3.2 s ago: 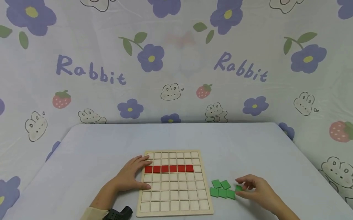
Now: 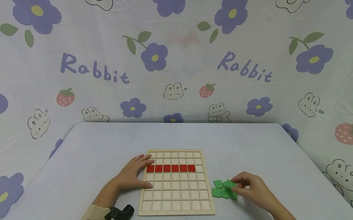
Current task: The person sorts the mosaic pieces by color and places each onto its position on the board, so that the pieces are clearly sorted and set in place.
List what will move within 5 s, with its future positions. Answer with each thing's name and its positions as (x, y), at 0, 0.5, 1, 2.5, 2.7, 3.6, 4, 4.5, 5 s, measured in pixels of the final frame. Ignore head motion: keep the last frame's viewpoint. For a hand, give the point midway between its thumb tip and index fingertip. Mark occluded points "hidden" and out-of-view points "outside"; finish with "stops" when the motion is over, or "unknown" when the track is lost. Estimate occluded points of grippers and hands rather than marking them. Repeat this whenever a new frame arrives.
green square tile: (231, 185) (222, 182) (213, 179) (182, 167) (178, 166) (162, 164) (153, 164) (151, 165) (149, 170)
right hand: (228, 178) (220, 176) (212, 174) (185, 163) (182, 163) (166, 160) (159, 160) (156, 161) (155, 166)

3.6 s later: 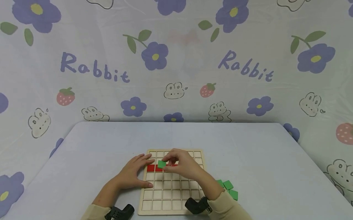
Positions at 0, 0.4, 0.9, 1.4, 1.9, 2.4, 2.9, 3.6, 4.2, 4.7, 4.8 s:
green square tile: (162, 164) (152, 165) (151, 165) (149, 170) (149, 174) stops
right hand: (166, 160) (159, 160) (156, 161) (155, 166) (155, 169) (155, 170) (155, 170) (155, 170) (158, 169) (177, 166) (180, 166)

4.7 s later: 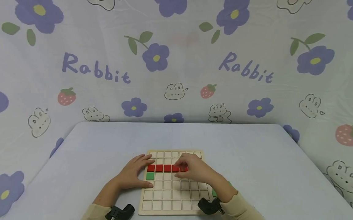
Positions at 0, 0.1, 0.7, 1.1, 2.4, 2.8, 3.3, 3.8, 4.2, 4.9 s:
right hand: (178, 166) (181, 166) (199, 165) (210, 169) (227, 183) (230, 186) (230, 187) (230, 188) (231, 188) (229, 186)

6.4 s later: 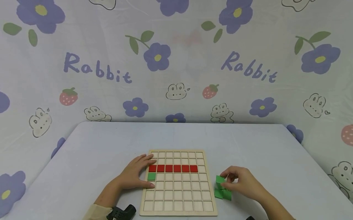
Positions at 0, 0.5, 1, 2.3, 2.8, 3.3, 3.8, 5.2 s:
green square tile: (220, 180) (213, 176) (203, 170) (181, 165) (172, 166) (165, 166) (160, 168) (159, 175)
right hand: (219, 175) (214, 172) (205, 167) (184, 161) (176, 162) (170, 162) (166, 163) (164, 170)

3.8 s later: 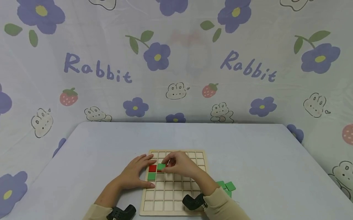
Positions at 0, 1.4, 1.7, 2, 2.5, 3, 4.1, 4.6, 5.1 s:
green square tile: (161, 167) (160, 174) stops
right hand: (167, 162) (165, 169) (165, 170) (165, 170) (165, 170) (165, 170) (183, 170) (193, 174) (206, 175)

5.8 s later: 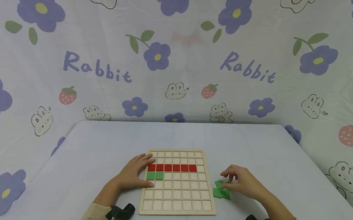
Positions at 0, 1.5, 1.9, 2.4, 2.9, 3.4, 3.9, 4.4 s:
green square tile: hidden (229, 186) (230, 184) (229, 182) (226, 178) (217, 175) (209, 173) (198, 170)
right hand: (219, 175) (227, 179) (228, 179) (228, 177) (224, 173) (216, 171) (209, 168) (200, 166)

